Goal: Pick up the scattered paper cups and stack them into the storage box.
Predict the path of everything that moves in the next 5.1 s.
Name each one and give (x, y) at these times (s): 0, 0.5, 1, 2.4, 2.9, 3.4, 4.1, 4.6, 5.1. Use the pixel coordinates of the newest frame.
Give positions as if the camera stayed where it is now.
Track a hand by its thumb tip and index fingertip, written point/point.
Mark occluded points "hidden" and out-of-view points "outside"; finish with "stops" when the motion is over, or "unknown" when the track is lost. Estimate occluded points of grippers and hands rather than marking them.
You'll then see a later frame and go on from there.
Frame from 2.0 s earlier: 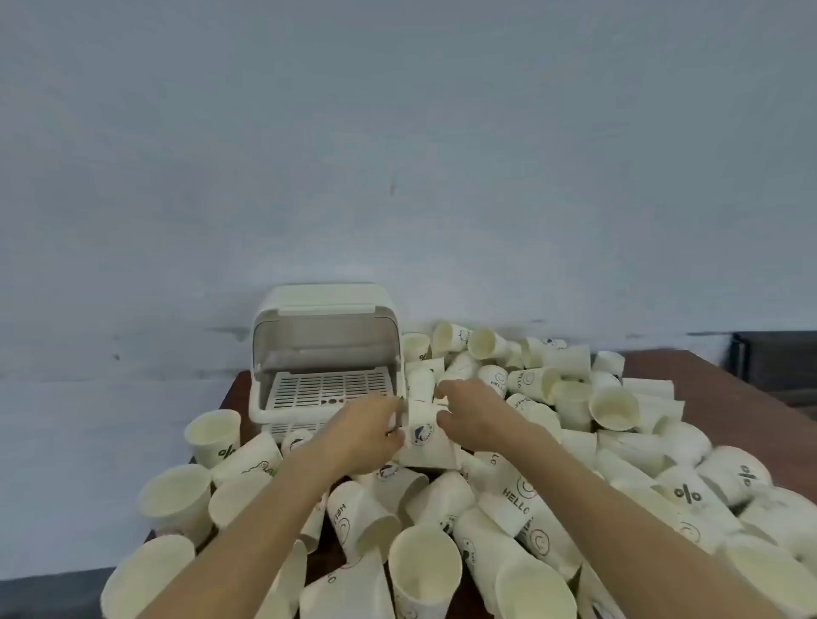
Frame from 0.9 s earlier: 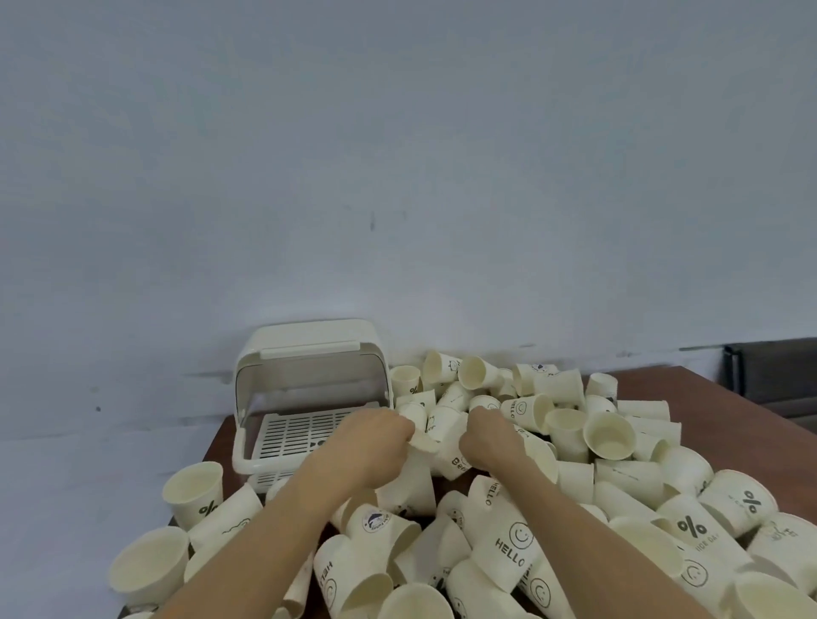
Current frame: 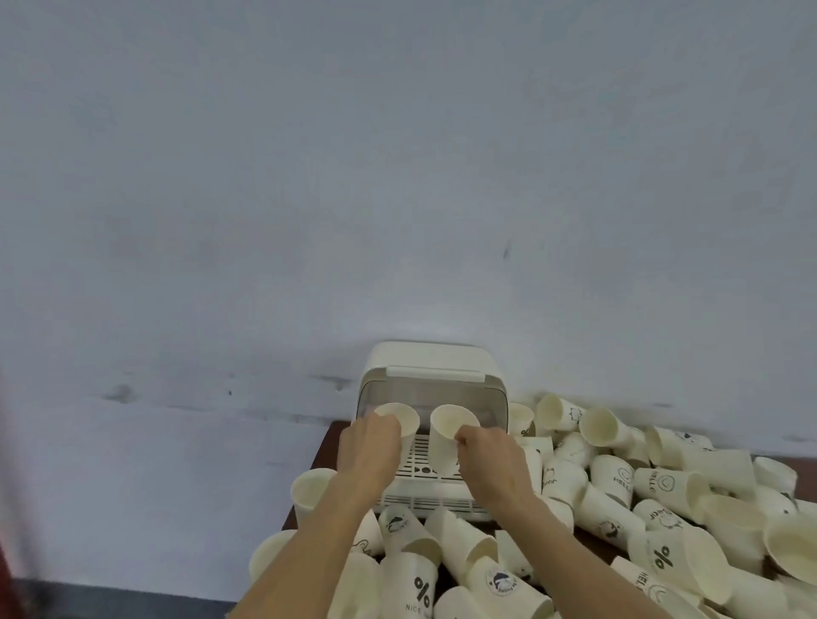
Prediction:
white paper cup with blue logo: (400, 430) (393, 456) (392, 457) stops
white paper cup with black lettering: (448, 437) (434, 456) (435, 460) hidden (436, 464) stops
white paper cup with percent sign: hidden hidden hidden hidden (632, 535) (708, 570) (708, 557) (662, 525) (538, 480)
white printed paper cup: hidden hidden hidden hidden hidden outside (805, 544) (765, 505) (613, 464)
left hand: (386, 432)/(387, 437) (374, 462)/(383, 455) (378, 471)/(383, 462) (499, 482)/(487, 454) (587, 521)/(580, 485) (654, 536)/(677, 518) (662, 539)/(678, 542) (647, 503)/(640, 507) (523, 456)/(520, 461)
right hand: (469, 440)/(459, 442) (456, 466)/(448, 469) (456, 479)/(452, 474) (573, 494)/(562, 467) (696, 541)/(683, 519) (789, 573)/(779, 569) (807, 577)/(790, 571) (800, 530)/(780, 529) (639, 469)/(632, 477)

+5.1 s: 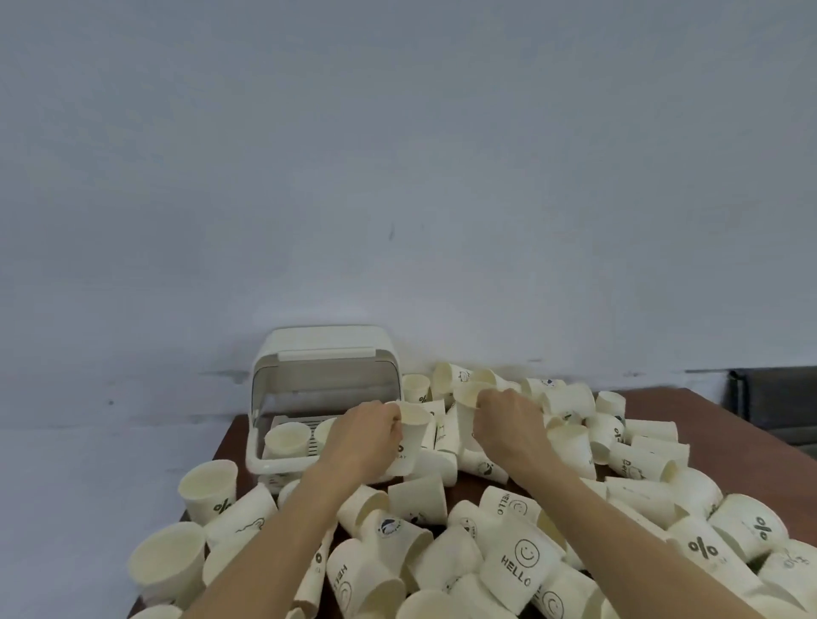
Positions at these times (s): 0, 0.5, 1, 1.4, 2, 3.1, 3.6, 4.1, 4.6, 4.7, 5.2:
white paper cup with percent sign: (410, 431) (320, 412) (276, 394) (284, 421) (285, 435) stops
white printed paper cup: (470, 408) (368, 413) (336, 399) (332, 424) (330, 431) stops
white paper cup: hidden hidden hidden hidden hidden hidden (431, 466) (431, 466) (431, 466) (431, 466) (451, 463)
left hand: (398, 414)/(399, 419) (302, 401)/(303, 408) (268, 399)/(269, 415) (264, 430)/(269, 430) (264, 453)/(271, 443) (366, 453)/(363, 436) (377, 465)/(377, 449) (410, 467)/(409, 459) (415, 463)/(408, 458) (418, 463)/(412, 460) (434, 447)/(438, 448)
right hand: (492, 410)/(488, 417) (387, 408)/(387, 410) (357, 414)/(351, 419) (354, 429)/(347, 425) (350, 443)/(342, 441) (429, 465)/(428, 467) (450, 460)/(441, 445) (475, 462)/(467, 446) (535, 455)/(535, 451) (549, 455)/(549, 446) (576, 457)/(568, 458)

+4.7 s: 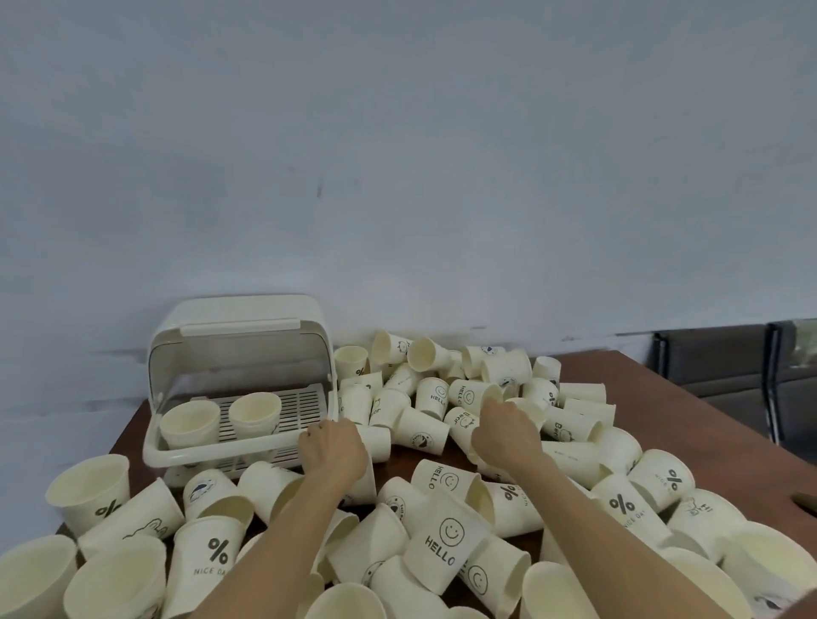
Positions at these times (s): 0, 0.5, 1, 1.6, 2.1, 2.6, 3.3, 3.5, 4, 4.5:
white paper cup: (374, 443) (387, 439) (371, 395) (289, 389) (177, 382) (181, 399) (193, 418) (194, 418) (188, 422) (188, 422)
white paper cup with smiley face: (527, 415) (521, 410) (482, 389) (346, 378) (251, 376) (253, 398) (255, 411) stops
left hand: (350, 441)/(345, 439) (367, 424)/(372, 425) (368, 388)/(372, 392) (270, 384)/(274, 394) (141, 380)/(159, 397) (153, 404)/(162, 405) (174, 439)/(186, 429) (173, 439)/(188, 429) (194, 436)/(200, 423) (263, 425)/(259, 386)
right hand: (486, 427)/(486, 418) (513, 426)/(506, 427) (506, 400)/(494, 402) (370, 379)/(364, 379) (267, 383)/(265, 381) (270, 401)/(267, 399) (272, 423)/(269, 424) (270, 431)/(266, 426) (267, 435)/(263, 409) (306, 437)/(304, 429)

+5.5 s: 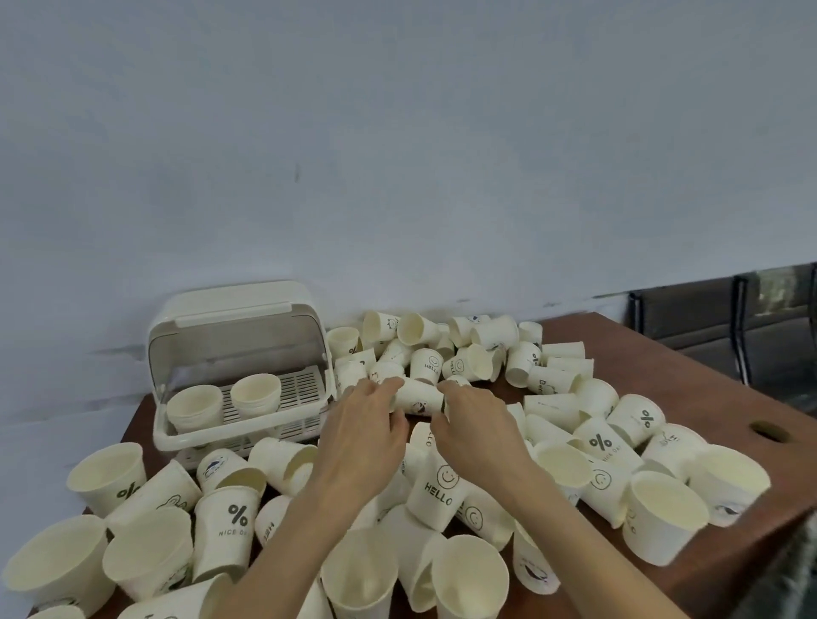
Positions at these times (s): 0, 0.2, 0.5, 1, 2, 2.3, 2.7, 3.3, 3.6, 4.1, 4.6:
HELLO smiley paper cup: (440, 488) (440, 488) (440, 488) (452, 460) (376, 387) (334, 382) (254, 369) (191, 367) (203, 378) (210, 398) (200, 395)
white paper cup with blue emblem: (563, 471) (563, 471) (556, 456) (545, 435) (427, 394) (367, 386) (295, 369) (247, 362) (254, 383) (257, 392) (252, 391)
left hand: (401, 398)/(404, 365) (428, 409)/(434, 379) (454, 440)/(465, 422) (451, 428)/(449, 437) (370, 380)/(372, 379) (320, 381)/(322, 385) (233, 367)/(238, 371) (165, 374)/(175, 376) (171, 380)/(184, 392) (176, 409)/(189, 412) (184, 399)/(196, 398)
right hand: (442, 403)/(438, 385) (469, 405)/(466, 397) (520, 418)/(523, 423) (546, 459)/(542, 454) (448, 396)/(442, 399) (395, 386)/(388, 392) (321, 372)/(318, 381) (267, 368)/(265, 374) (273, 383)/(269, 382) (275, 400)/(268, 397) (270, 400)/(261, 379)

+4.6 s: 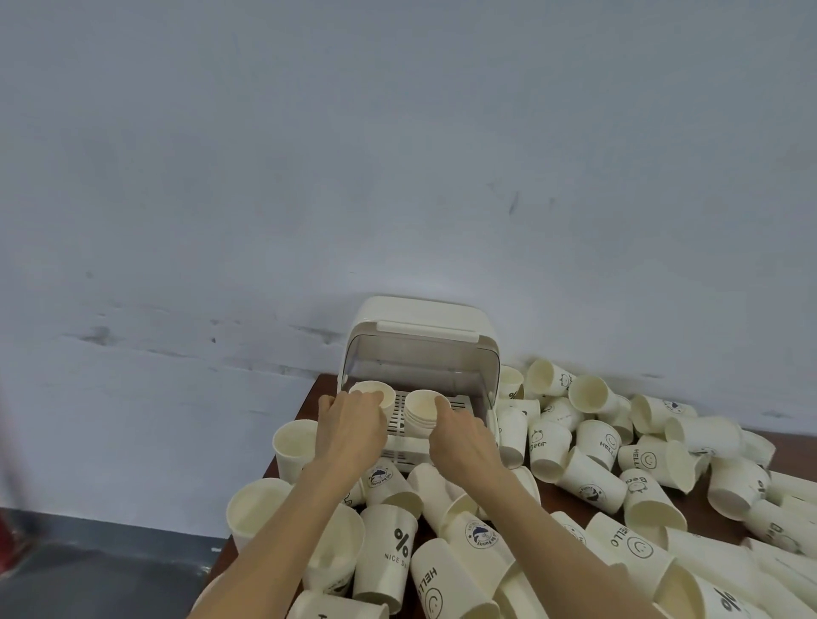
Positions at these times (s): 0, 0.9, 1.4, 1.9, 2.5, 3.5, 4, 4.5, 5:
white paper cup with black print: (660, 462) (660, 462) (660, 462) (660, 462) (658, 462) (626, 442) (569, 423) (488, 405) (407, 382)
white paper cup: (705, 437) (705, 437) (705, 437) (705, 437) (705, 437) (712, 417) (675, 398) (585, 394) (486, 384)
left hand: (374, 403)/(380, 403) (481, 459)/(487, 432) (516, 470)/(524, 445) (626, 474)/(627, 449) (662, 458)/(680, 449) (649, 437)/(659, 435) (612, 417)/(603, 415) (529, 400)/(518, 405) (419, 376)/(411, 387)
right hand: (446, 431)/(439, 405) (546, 485)/(539, 480) (573, 494)/(564, 483) (670, 484)/(672, 484) (768, 471)/(755, 463) (743, 422)/(728, 425) (696, 411)/(680, 407) (608, 397)/(593, 396) (499, 379)/(494, 384)

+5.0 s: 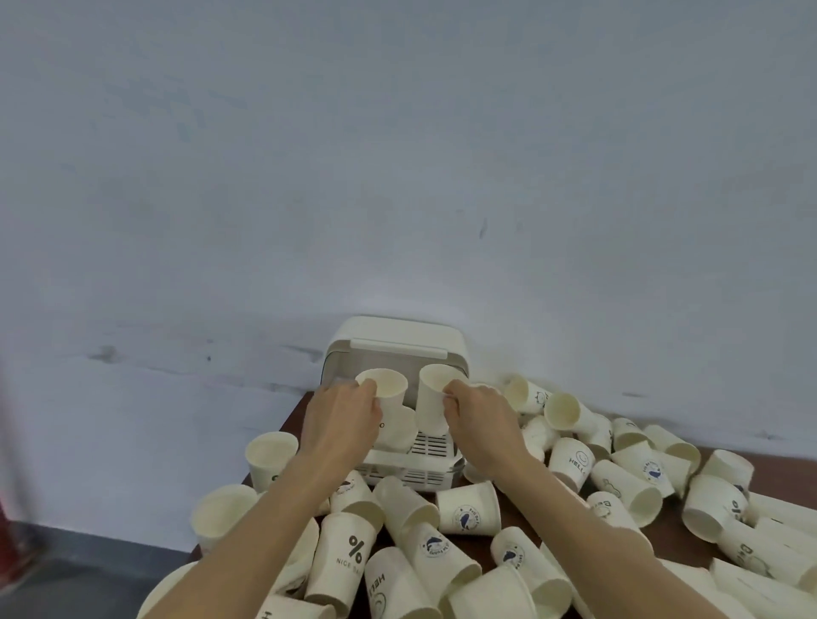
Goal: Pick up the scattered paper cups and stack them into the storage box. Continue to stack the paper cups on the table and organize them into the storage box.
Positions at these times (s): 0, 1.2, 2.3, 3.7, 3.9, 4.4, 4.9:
white paper cup with black print: (386, 400) (356, 419) (336, 400) stops
white paper cup: (437, 397) (389, 422) (410, 438) hidden hidden hidden hidden
left hand: (372, 388)/(366, 399) (321, 432)/(331, 422) (504, 484)/(504, 444) outside outside outside outside
right hand: (449, 392)/(447, 397) (409, 431)/(399, 432) (529, 481)/(518, 455) outside outside outside outside

